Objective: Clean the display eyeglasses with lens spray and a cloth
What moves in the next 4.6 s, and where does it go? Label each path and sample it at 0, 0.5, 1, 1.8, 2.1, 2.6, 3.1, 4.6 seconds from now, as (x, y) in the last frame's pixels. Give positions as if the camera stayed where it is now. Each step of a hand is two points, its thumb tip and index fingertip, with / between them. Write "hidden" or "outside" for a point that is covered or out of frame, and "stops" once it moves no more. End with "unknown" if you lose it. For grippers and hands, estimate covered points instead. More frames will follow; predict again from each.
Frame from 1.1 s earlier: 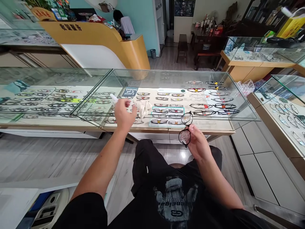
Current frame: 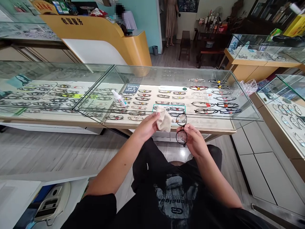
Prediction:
beige cleaning cloth: (163, 120) (173, 122) (175, 123) (182, 123) (182, 127) (182, 126) (180, 124) (177, 126)
black round-framed eyeglasses: (181, 128) (181, 128) (179, 131) (181, 131) (178, 134) (179, 133) (181, 131) (178, 134)
left hand: (161, 113)/(163, 114) (174, 121)/(177, 122) (178, 121)/(177, 125) (180, 124)/(180, 125) (180, 122)/(178, 125) (181, 125)/(178, 127) (182, 127)/(180, 126) (185, 127)/(178, 128)
right hand: (185, 127)/(186, 131) (183, 128)/(183, 131) (180, 130)/(179, 133) (183, 131)/(181, 133) (179, 133)/(176, 134) (180, 133)/(178, 135) (184, 130)/(182, 131) (179, 133)/(176, 135)

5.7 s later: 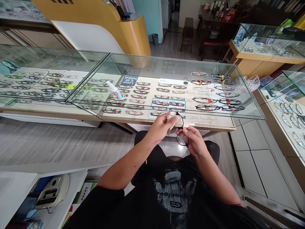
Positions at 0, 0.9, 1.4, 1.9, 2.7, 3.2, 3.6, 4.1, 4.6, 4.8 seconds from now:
beige cleaning cloth: (174, 122) (177, 123) (177, 123) (178, 127) (179, 134) (183, 131) (185, 128) (180, 128) (183, 126) (183, 127)
black round-framed eyeglasses: (181, 129) (180, 129) (176, 131) (191, 121) (184, 120) (186, 119) (190, 117) (186, 118) (190, 114) (186, 116)
right hand: (183, 129)/(182, 130) (182, 129)/(180, 131) (179, 130)/(175, 133) (195, 122)/(194, 125) (186, 122)/(185, 124) (188, 120)/(187, 123) (193, 117)/(192, 121) (187, 119)/(187, 121) (192, 114)/(190, 117) (188, 117)/(188, 120)

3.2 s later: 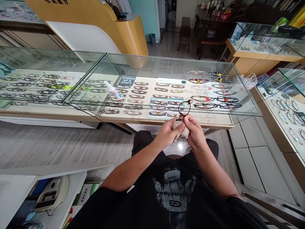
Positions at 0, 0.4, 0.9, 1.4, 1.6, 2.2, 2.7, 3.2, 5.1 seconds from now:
black round-framed eyeglasses: (183, 117) (188, 115) (184, 116) (187, 112) (184, 114) (188, 115) (184, 118) (186, 117) (188, 115)
left hand: (187, 125)/(184, 125) (188, 128)/(188, 125) (183, 118)/(182, 121) (185, 120)/(186, 121) (183, 117)/(182, 123) (187, 126)/(187, 122) (185, 121)/(184, 124) (189, 134)/(187, 128) (183, 121)/(184, 121)
right hand: (186, 118)/(185, 121) (191, 115)/(190, 119) (184, 116)/(184, 119) (190, 112)/(188, 115) (186, 115)/(185, 118) (191, 115)/(189, 117) (187, 118)/(184, 121) (188, 117)/(186, 118) (191, 114)/(189, 117)

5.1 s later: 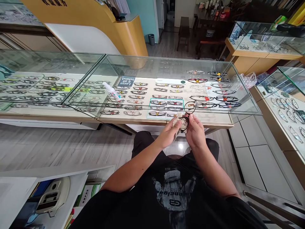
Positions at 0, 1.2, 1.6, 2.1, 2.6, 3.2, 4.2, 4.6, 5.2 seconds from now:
beige cleaning cloth: (180, 124) (137, 88) (146, 98) (141, 100) stops
black round-framed eyeglasses: (187, 115) (191, 117) (190, 117) (182, 128) (183, 129) (179, 114) hidden hidden hidden
left hand: (182, 122)/(183, 121) (138, 80)/(135, 82) (150, 101)/(148, 94) (171, 129)/(173, 108) (173, 133)/(175, 118) (167, 124)/(163, 107) unknown
right hand: (190, 115)/(188, 117) (196, 115)/(193, 120) (195, 116)/(191, 120) (183, 127)/(184, 128) (184, 126)/(185, 131) (200, 113)/(197, 114) unknown

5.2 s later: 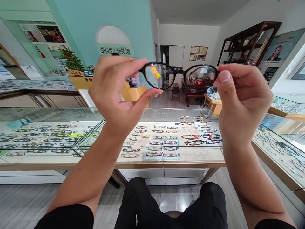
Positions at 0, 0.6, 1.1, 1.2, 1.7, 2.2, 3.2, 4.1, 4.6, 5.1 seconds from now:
black round-framed eyeglasses: (180, 75) (173, 127) (174, 153) (174, 153) (172, 153) (175, 166) (172, 171) (186, 129) (189, 132) (190, 132)
left hand: (162, 100)/(142, 63) (170, 133)/(165, 119) (169, 162)/(167, 151) (170, 163)/(166, 153) (166, 164)/(163, 152) (167, 174)/(169, 159) (164, 170)/(172, 159) (169, 161)/(178, 163) (166, 163)/(175, 165) (164, 163)/(172, 165)
right hand: (221, 74)/(220, 70) (199, 125)/(197, 123) (190, 153)/(189, 154) (190, 153)/(189, 154) (187, 155)/(186, 157) (179, 167)/(177, 172) (180, 168)/(176, 167) (192, 129)/(191, 130) (194, 131)/(193, 131) (191, 125)/(192, 124)

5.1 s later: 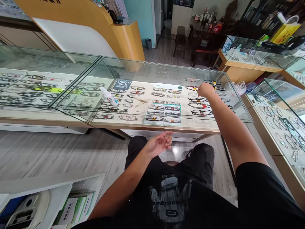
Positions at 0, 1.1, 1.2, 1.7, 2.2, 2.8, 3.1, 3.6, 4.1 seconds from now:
clear-framed eyeglasses: (197, 94) (181, 110) (178, 124) (177, 136) (177, 137) (180, 135) (178, 140) (179, 143) (179, 147)
left hand: (164, 133)/(173, 134) (168, 128)/(172, 128) (171, 128)/(174, 127) (176, 136)/(174, 135) (174, 135)/(172, 134) (165, 131)/(162, 130) (175, 138)/(176, 133) (175, 140)/(174, 135) (168, 135)/(171, 135)
right hand: (198, 91)/(199, 91) (188, 110)/(183, 111) (185, 121)/(179, 122) (182, 136)/(180, 134) (181, 136)/(181, 136) (183, 140)/(184, 140) (181, 145)/(182, 144) (181, 145)/(183, 145) (180, 149)/(181, 149)

